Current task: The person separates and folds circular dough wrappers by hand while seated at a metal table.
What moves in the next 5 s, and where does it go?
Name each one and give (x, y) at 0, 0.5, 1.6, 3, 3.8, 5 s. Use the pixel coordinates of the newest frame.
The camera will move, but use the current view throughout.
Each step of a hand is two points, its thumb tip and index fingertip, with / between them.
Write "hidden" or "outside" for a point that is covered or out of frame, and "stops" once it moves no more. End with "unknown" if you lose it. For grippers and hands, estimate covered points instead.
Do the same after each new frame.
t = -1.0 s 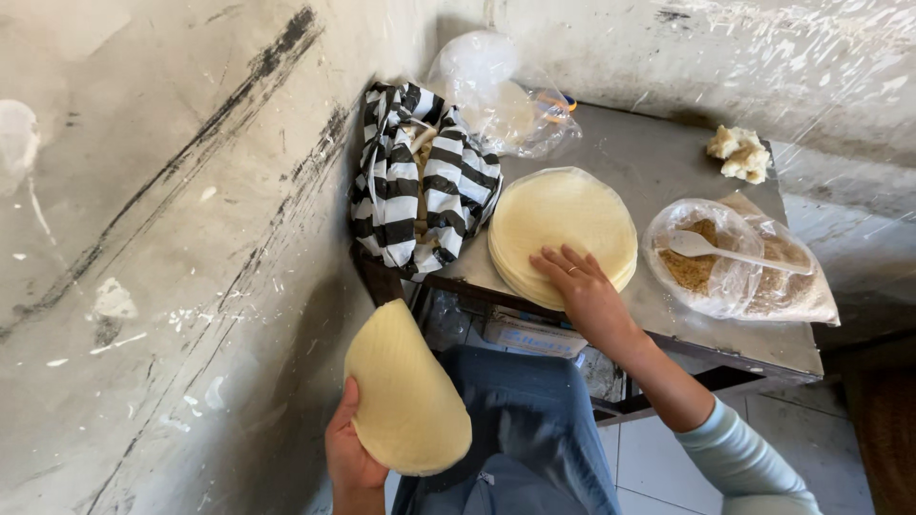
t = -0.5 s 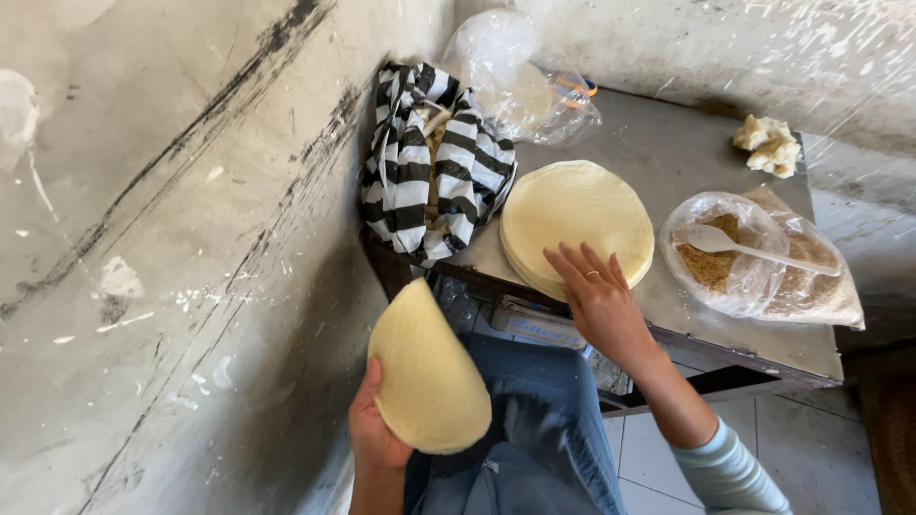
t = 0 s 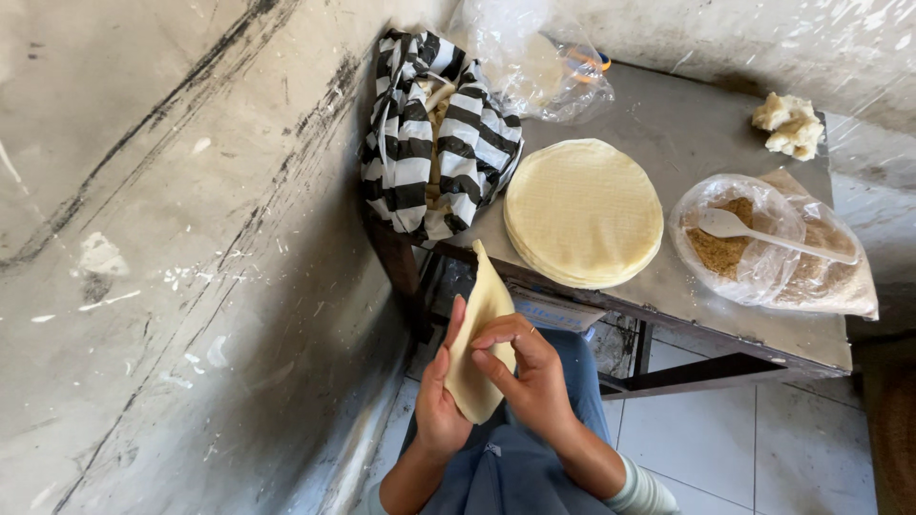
small stack of round dough wrappers: (481, 338) (482, 333) (442, 345) (422, 372) (442, 362) (467, 335)
single round dough wrapper: hidden hidden (511, 343) (706, 72) (583, 210) (583, 210)
left hand: (439, 346)/(460, 301) (455, 360)/(473, 306) (407, 346)/(440, 326) (356, 371)/(386, 347) (392, 352)/(426, 333) (433, 395)/(459, 306)
right hand: (475, 358)/(478, 347) (478, 371)/(484, 364) (560, 339)/(527, 319) (689, 108)/(664, 93) (532, 286)/(540, 233) (480, 375)/(481, 370)

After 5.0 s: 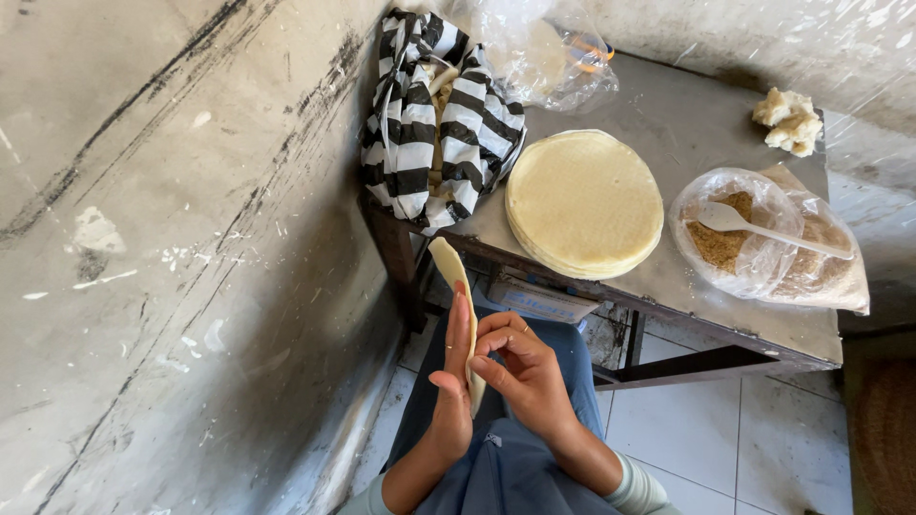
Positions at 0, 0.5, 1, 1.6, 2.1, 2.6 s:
small stack of round dough wrappers: (465, 322) (480, 329) (481, 332) (453, 321) (440, 341) (430, 335)
single round dough wrapper: hidden hidden hidden hidden (489, 334) (519, 333)
left hand: (432, 380)/(458, 292) (449, 385)/(473, 304) (401, 320)/(447, 309) (433, 353)/(447, 299) (397, 328)/(444, 307) (374, 319)/(409, 304)
right hand: (477, 362)/(478, 357) (481, 360)/(485, 324) (502, 418)/(473, 405) (457, 384)/(472, 347) (529, 317)/(516, 320) (583, 311)/(556, 303)

